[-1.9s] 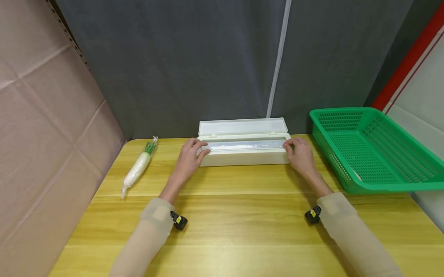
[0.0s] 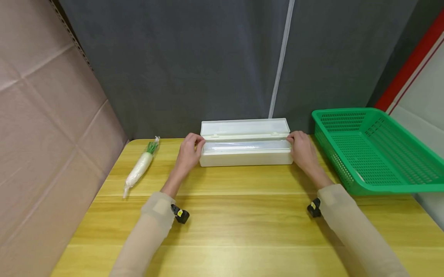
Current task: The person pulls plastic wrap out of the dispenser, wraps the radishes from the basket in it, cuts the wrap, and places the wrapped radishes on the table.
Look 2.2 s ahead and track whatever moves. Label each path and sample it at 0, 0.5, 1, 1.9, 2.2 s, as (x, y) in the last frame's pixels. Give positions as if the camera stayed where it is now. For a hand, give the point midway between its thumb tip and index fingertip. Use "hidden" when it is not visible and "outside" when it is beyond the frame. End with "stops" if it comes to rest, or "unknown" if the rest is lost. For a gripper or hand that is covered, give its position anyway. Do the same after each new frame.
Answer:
clear plastic wrap sheet: (246, 145) (246, 141) (246, 138) (247, 131) (247, 129)
left hand: (203, 142) (203, 137) (201, 132) (198, 119) (197, 113)
right hand: (290, 138) (291, 131) (293, 126) (299, 112) (300, 106)

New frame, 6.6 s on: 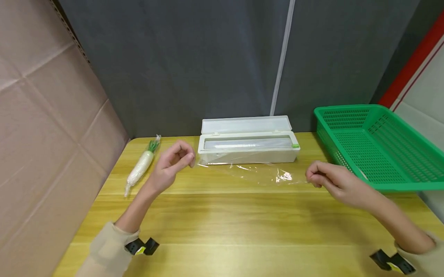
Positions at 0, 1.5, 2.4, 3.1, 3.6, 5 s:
clear plastic wrap sheet: (250, 163) (251, 184) stops
left hand: (192, 157) (207, 209) (213, 208) (212, 207) (211, 203) (211, 203)
right hand: (311, 181) (299, 215) (293, 208) (293, 208) (293, 204) (330, 148)

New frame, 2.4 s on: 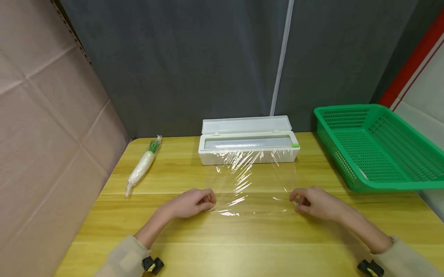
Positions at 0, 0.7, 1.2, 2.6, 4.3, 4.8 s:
right hand: (293, 207) (293, 207) (293, 204) (329, 147) unknown

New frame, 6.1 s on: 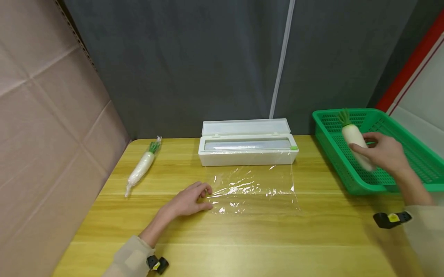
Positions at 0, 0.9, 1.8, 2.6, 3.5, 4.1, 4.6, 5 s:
white radish with green top: (357, 143) (321, 138) (264, 161) (245, 179) (247, 183) (250, 182) stops
left hand: (212, 203) (212, 203) (212, 202) (212, 202) (212, 201) (210, 201) (208, 209) (207, 212)
right hand: (360, 143) (325, 142) (270, 164) (248, 181) (250, 183) (263, 182) (282, 191) (291, 210)

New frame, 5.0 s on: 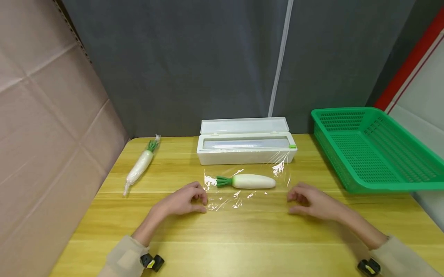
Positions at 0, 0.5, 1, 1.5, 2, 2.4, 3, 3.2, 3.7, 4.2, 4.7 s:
clear plastic wrap sheet: (248, 184) (248, 183) (249, 176) (249, 173) (250, 173) (249, 172) (250, 171) (249, 170) (249, 168) stops
white radish with green top: (249, 182) (249, 182) (249, 182) (249, 180) (250, 179) (249, 179) (250, 177) (249, 175) (250, 172) (249, 169) (248, 168)
left hand: (205, 210) (204, 208) (204, 196) (206, 187) (208, 179) (209, 171) (210, 168) (210, 168) (210, 168) (210, 167) (209, 165)
right hand: (290, 208) (294, 213) (297, 205) (299, 192) (297, 177) (295, 173) (291, 171) (290, 170) stops

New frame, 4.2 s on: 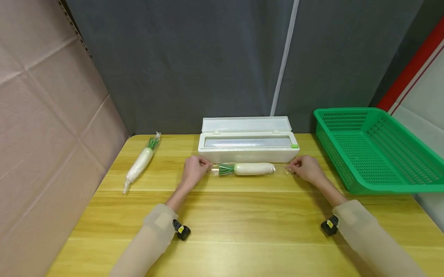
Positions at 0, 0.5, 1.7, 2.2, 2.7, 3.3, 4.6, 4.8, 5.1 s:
left hand: (210, 166) (210, 163) (204, 163) (213, 156) (224, 155) (237, 154) (279, 148) (285, 147) (294, 145)
right hand: (290, 169) (291, 167) (299, 162) (303, 152) (293, 145) stops

